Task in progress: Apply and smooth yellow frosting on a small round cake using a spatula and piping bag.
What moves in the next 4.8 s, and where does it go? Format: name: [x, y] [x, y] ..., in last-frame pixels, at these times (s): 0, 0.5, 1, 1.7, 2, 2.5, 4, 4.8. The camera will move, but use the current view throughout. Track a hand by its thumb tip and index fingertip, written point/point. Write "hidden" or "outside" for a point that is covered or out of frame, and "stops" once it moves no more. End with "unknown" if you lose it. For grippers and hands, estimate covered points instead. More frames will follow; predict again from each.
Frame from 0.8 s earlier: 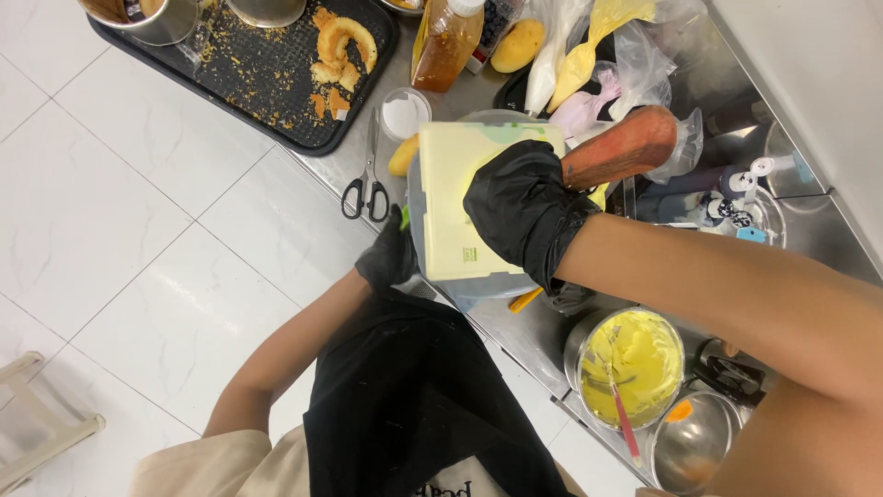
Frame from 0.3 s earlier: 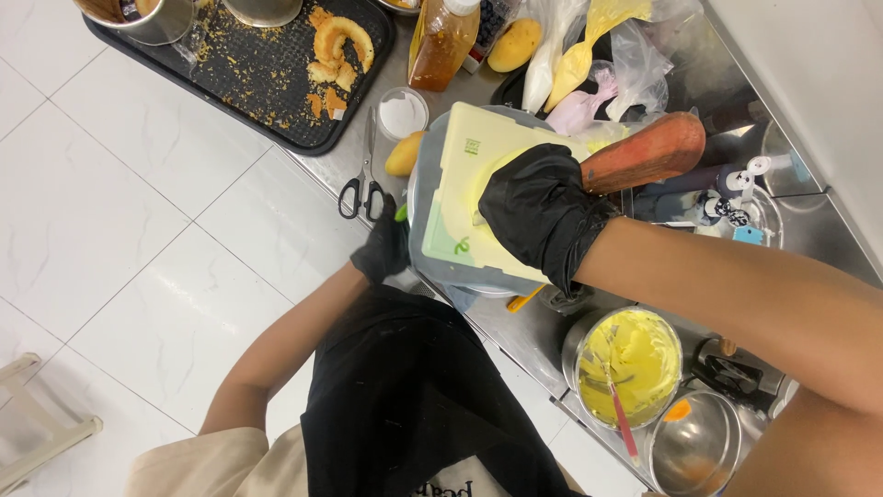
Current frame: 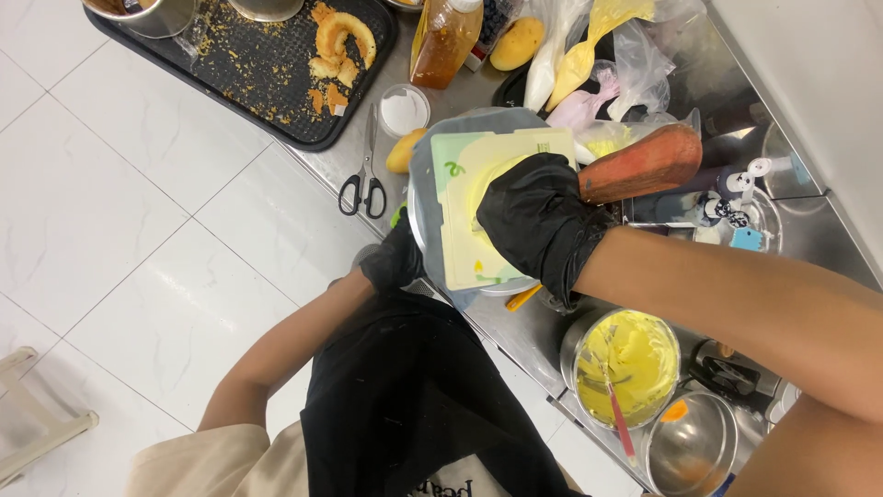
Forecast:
wooden-handled metal spatula: [596, 179] [588, 185] [603, 176] [618, 199] [610, 197] [608, 194] [618, 200] [630, 213]
left hand: [398, 200]/[438, 213] [382, 183]/[429, 191] [365, 171]/[422, 175] [366, 172]/[413, 183] [383, 188]/[427, 197] [359, 175]/[406, 183] [364, 173]/[415, 183] [360, 168]/[414, 177]
right hand: [518, 205]/[540, 192] [514, 205]/[536, 191] [520, 193]/[546, 181] [528, 227]/[544, 222] [513, 232]/[529, 225] [505, 226]/[526, 221] [521, 230]/[535, 225] [534, 244]/[546, 234]

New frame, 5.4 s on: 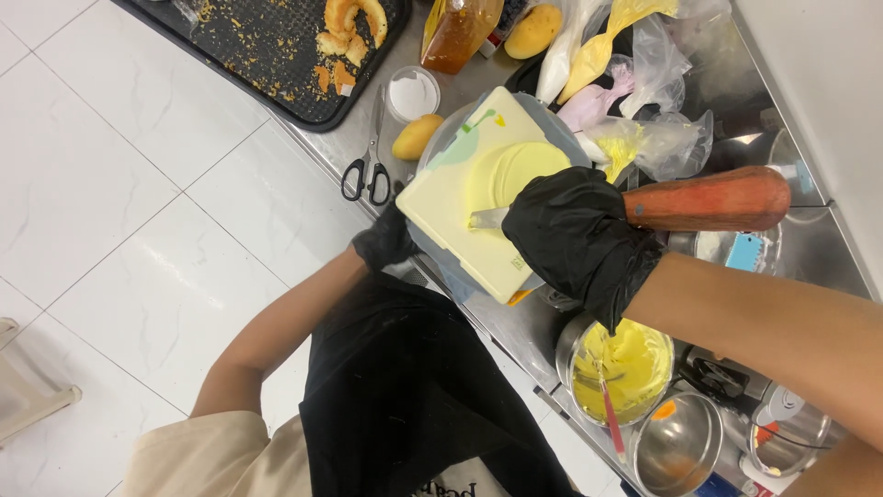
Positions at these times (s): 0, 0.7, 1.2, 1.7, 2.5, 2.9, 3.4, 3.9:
wooden-handled metal spatula: [635, 207] [648, 205] [638, 210] [687, 219] [603, 275] [563, 257] [562, 241] [573, 252]
left hand: [396, 178]/[433, 188] [396, 181]/[429, 187] [363, 152]/[418, 167] [365, 164]/[405, 172] [370, 136]/[415, 153] [381, 160]/[423, 184] [384, 167]/[426, 189] [383, 171]/[426, 189]
right hand: [546, 232]/[556, 225] [547, 227]/[560, 224] [531, 232]/[547, 225] [552, 244]/[566, 240] [590, 328]/[613, 300] [564, 312]/[575, 280] [563, 299]/[578, 267] [565, 314]/[583, 286]

